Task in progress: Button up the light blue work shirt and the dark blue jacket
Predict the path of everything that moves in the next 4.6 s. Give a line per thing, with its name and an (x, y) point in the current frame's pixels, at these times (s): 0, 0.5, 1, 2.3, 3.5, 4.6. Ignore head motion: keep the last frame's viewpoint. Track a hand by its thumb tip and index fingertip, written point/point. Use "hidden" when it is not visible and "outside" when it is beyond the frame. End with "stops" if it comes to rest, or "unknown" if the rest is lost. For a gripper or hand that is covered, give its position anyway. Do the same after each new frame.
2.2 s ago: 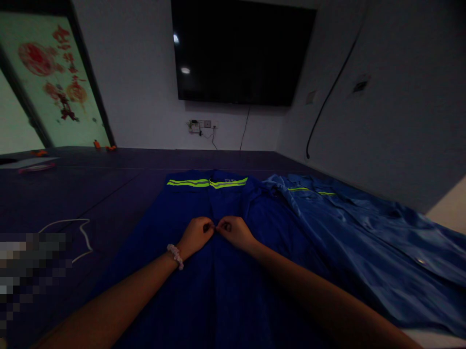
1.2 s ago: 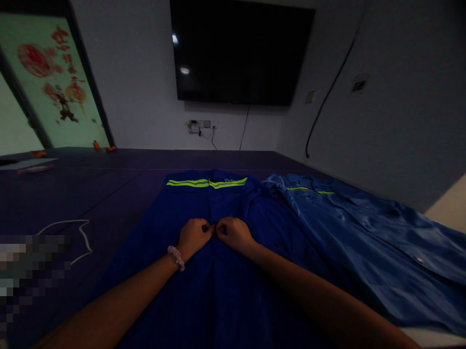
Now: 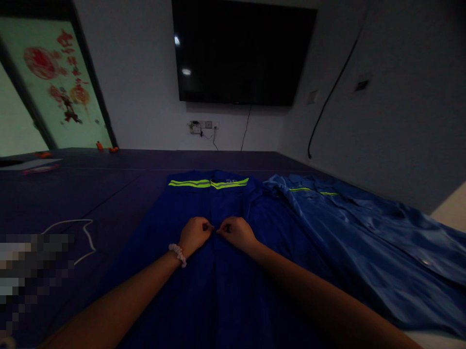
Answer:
dark blue jacket with neon stripes: (216, 243) (216, 243) (216, 243) (217, 244) (218, 254) (219, 255)
left hand: (213, 228)/(212, 233) (211, 230)/(211, 232) (215, 228)/(213, 232) (215, 232)/(213, 231) (215, 283)/(218, 283) (217, 279)/(221, 279)
right hand: (218, 232)/(220, 232) (219, 231)/(219, 230) (220, 227)/(219, 228) (220, 227)/(218, 229) (222, 275)/(239, 285) (223, 278)/(233, 283)

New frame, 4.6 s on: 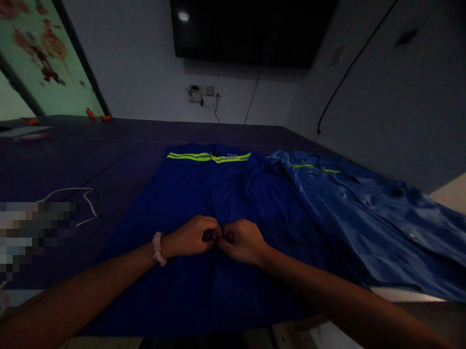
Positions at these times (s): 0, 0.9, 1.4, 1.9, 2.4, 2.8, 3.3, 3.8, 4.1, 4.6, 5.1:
left hand: (214, 243)/(218, 243) (217, 237)/(216, 237) (215, 236)/(217, 237) (216, 233)/(216, 234) (214, 235)/(216, 237) (213, 237)/(217, 238) (213, 237)/(217, 240) (210, 237)/(218, 240) (214, 237)/(219, 240) (213, 238)/(226, 236) (211, 240)/(218, 240)
right hand: (220, 242)/(229, 246) (225, 238)/(226, 233) (224, 238)/(226, 233) (224, 237)/(226, 234) (224, 236)/(223, 237) stops

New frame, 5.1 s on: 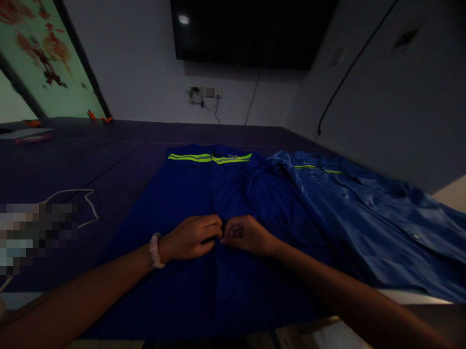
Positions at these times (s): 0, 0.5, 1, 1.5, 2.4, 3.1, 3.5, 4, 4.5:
right hand: (220, 244)/(226, 241) (231, 243)/(224, 240) (230, 243)/(225, 240) (229, 245)/(224, 240) (226, 247)/(224, 240) stops

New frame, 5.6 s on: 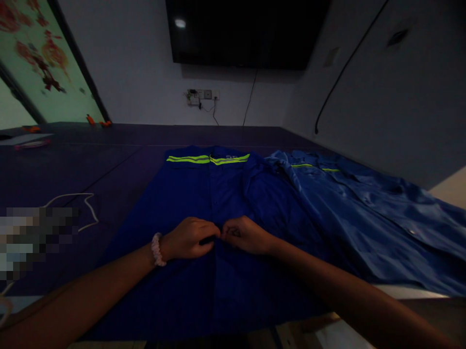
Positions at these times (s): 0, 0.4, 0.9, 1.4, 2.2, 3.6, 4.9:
left hand: (212, 241)/(216, 243) (210, 244)/(213, 248) (214, 249)/(216, 250) (223, 286)/(215, 285) (223, 313)/(216, 310) (218, 263)/(217, 258) (222, 265)/(220, 261)
right hand: (222, 240)/(224, 242) (223, 235)/(223, 238) (222, 240)/(223, 241) (219, 240)/(223, 238) (234, 321)/(238, 293) (241, 261)/(230, 261) (241, 254)/(229, 261)

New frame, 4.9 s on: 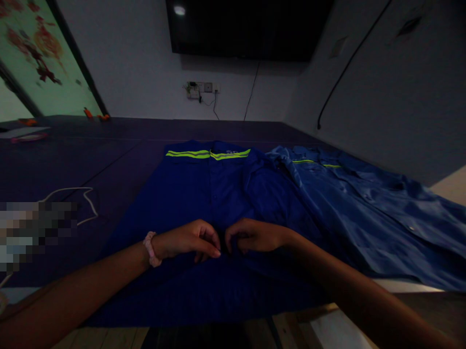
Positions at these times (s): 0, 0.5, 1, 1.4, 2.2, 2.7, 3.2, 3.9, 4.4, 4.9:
left hand: (222, 258)/(220, 255) (223, 253)/(220, 250) (222, 245)/(219, 243) (226, 234)/(222, 234) (220, 232)/(217, 228) (218, 233)/(217, 229) (221, 231)/(219, 229) (222, 238)/(222, 233) (220, 234)/(221, 232) (218, 232)/(219, 229)
right hand: (241, 248)/(229, 255) (245, 236)/(225, 240) (233, 237)/(227, 234) (229, 227)/(228, 227) (220, 230)/(223, 230) (220, 227)/(224, 230) (220, 224)/(233, 230) (221, 222)/(228, 228) (221, 225)/(233, 229) (225, 217)/(235, 230)

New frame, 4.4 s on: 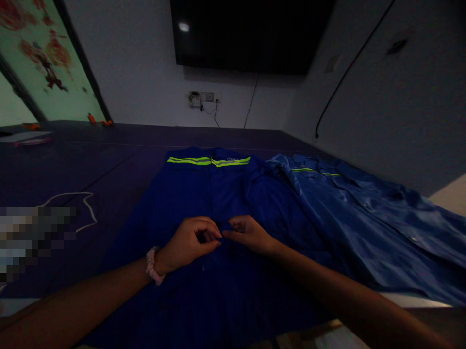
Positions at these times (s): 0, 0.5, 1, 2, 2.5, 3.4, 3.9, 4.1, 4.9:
left hand: (221, 243)/(222, 241) (219, 241)/(220, 238) (219, 240)/(220, 239) (213, 241)/(223, 241) (214, 242)/(219, 245) (210, 244)/(217, 242) (212, 241)/(221, 239) (213, 241)/(221, 240) (225, 256)/(215, 249)
right hand: (222, 234)/(234, 238) (227, 226)/(236, 239) (223, 235)/(224, 236) (222, 241)/(224, 242) (223, 245)/(223, 240) (221, 261)/(225, 255) (221, 234)/(222, 235) (220, 236)/(219, 238) (220, 240)/(222, 245)

